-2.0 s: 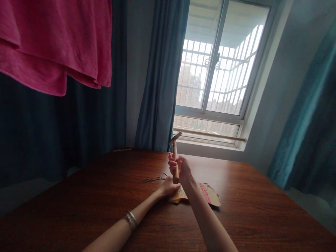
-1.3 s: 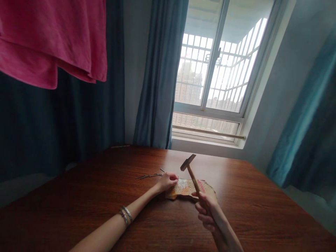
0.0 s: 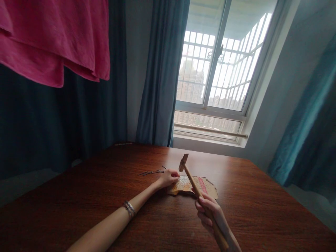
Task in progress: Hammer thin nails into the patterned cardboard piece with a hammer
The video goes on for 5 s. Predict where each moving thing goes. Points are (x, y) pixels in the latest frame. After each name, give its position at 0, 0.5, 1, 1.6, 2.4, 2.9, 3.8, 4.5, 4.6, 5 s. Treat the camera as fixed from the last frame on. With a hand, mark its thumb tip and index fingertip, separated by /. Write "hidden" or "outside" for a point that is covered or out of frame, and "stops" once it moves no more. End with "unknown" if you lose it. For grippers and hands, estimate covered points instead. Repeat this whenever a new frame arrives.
wooden-handled hammer: (197, 191) (198, 193) (197, 193) (198, 193) (198, 193) (198, 194) (198, 193) (215, 195) (217, 195) (224, 201)

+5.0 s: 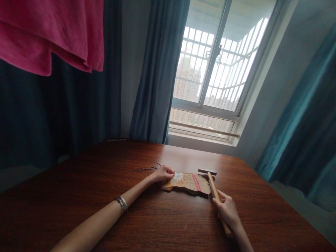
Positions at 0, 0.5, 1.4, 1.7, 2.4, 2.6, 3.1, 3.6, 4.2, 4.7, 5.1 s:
thin metal nail: (159, 165) (159, 165) (160, 165) (159, 165) (173, 156) (178, 159) (180, 162) (177, 173) stops
left hand: (173, 176)/(175, 176) (172, 176)/(175, 176) (163, 162)/(159, 164) (159, 165)/(158, 163) (173, 155)/(173, 157) (178, 158)/(177, 160) (179, 161)/(179, 164) (170, 168)/(175, 164) (177, 171)/(177, 169) (177, 173)/(176, 172) (176, 173)/(175, 173)
right hand: (215, 197)/(214, 190) (215, 198)/(215, 190) (217, 201)/(215, 195) (216, 197)/(217, 192) (181, 161)/(179, 161) (182, 160)/(178, 161) (181, 163)/(179, 162) (178, 170)/(177, 171) (178, 173)/(175, 173) (178, 174)/(175, 175) (185, 172)/(184, 170)

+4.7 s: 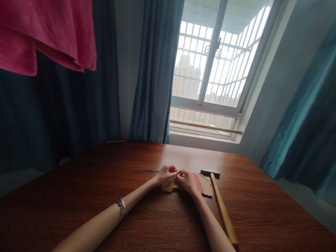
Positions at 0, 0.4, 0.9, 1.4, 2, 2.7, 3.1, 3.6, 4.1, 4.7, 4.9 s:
wooden-handled hammer: (219, 200) (219, 200) (220, 201) (219, 189) (191, 192) stops
right hand: (178, 175)/(176, 176) (186, 172)/(185, 170) (224, 214)/(226, 218) (222, 203)/(220, 208) (199, 207)/(199, 217) (199, 209)/(200, 221) (200, 209)/(199, 221) (200, 210)/(199, 220) (200, 210)/(197, 217) (200, 210)/(200, 222) (201, 210)/(202, 223)

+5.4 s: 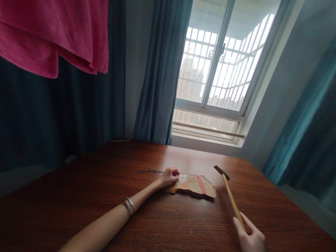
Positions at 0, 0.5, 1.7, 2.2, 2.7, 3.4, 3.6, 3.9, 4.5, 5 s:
wooden-handled hammer: (232, 199) (235, 203) (237, 211) stops
thin metal nail: hidden (141, 171) (141, 171) (139, 172) (139, 172) (183, 176) (184, 179) (187, 173) (182, 175) (183, 176)
left hand: (177, 177)/(179, 177) (178, 176)/(179, 176) (144, 165)/(145, 164) (136, 172)/(137, 172) (135, 172)/(137, 173) (181, 181)/(180, 182) (182, 185)/(182, 185) (180, 177)/(180, 178) (173, 171)/(174, 170) (183, 174)/(183, 172)
right hand: (235, 217)/(239, 215) (243, 223)/(246, 221) (243, 228)/(247, 223) (249, 232)/(248, 229) (249, 232)/(249, 230) (188, 182)/(184, 180) (187, 181)/(184, 180) (188, 173)/(185, 173) (184, 174)/(182, 174) (183, 175)/(181, 176)

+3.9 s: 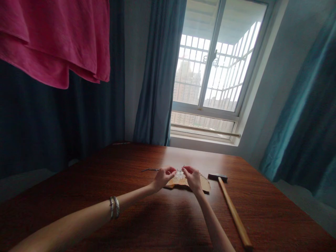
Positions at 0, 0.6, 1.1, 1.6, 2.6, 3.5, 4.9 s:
wooden-handled hammer: (229, 202) (229, 202) (229, 202) (229, 202) (228, 195) (193, 186) (191, 185)
left hand: (176, 172)/(176, 173) (171, 169)/(172, 167) (180, 171)/(180, 170) (180, 172)/(180, 172) (179, 172)/(179, 172) stops
right hand: (183, 169)/(181, 169) (181, 171)/(179, 171) (180, 172)/(179, 173) (180, 173)/(178, 174) (231, 206)/(232, 214) (201, 196)/(198, 191) (199, 197)/(195, 190)

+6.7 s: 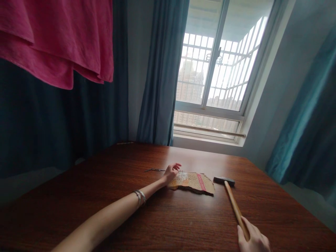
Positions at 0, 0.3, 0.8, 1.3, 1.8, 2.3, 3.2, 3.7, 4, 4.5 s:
thin metal nail: (150, 170) (150, 170) (150, 170) (150, 169) (176, 161) (184, 167) (185, 173) stops
left hand: (176, 172)/(181, 167) (169, 163)/(173, 163) (150, 167)/(151, 167) (147, 168)/(147, 170) (175, 162)/(175, 164) (184, 168)/(184, 170) (176, 164)/(179, 162) (181, 165)/(183, 167) (185, 172)/(184, 170) (184, 173)/(184, 171)
right hand: (241, 227)/(242, 218) (241, 227)/(242, 217) (240, 227)/(243, 217) (240, 227)/(241, 216) (200, 175)/(196, 174) (185, 166)/(184, 166) (185, 170)/(183, 171) (185, 173)/(183, 173) stops

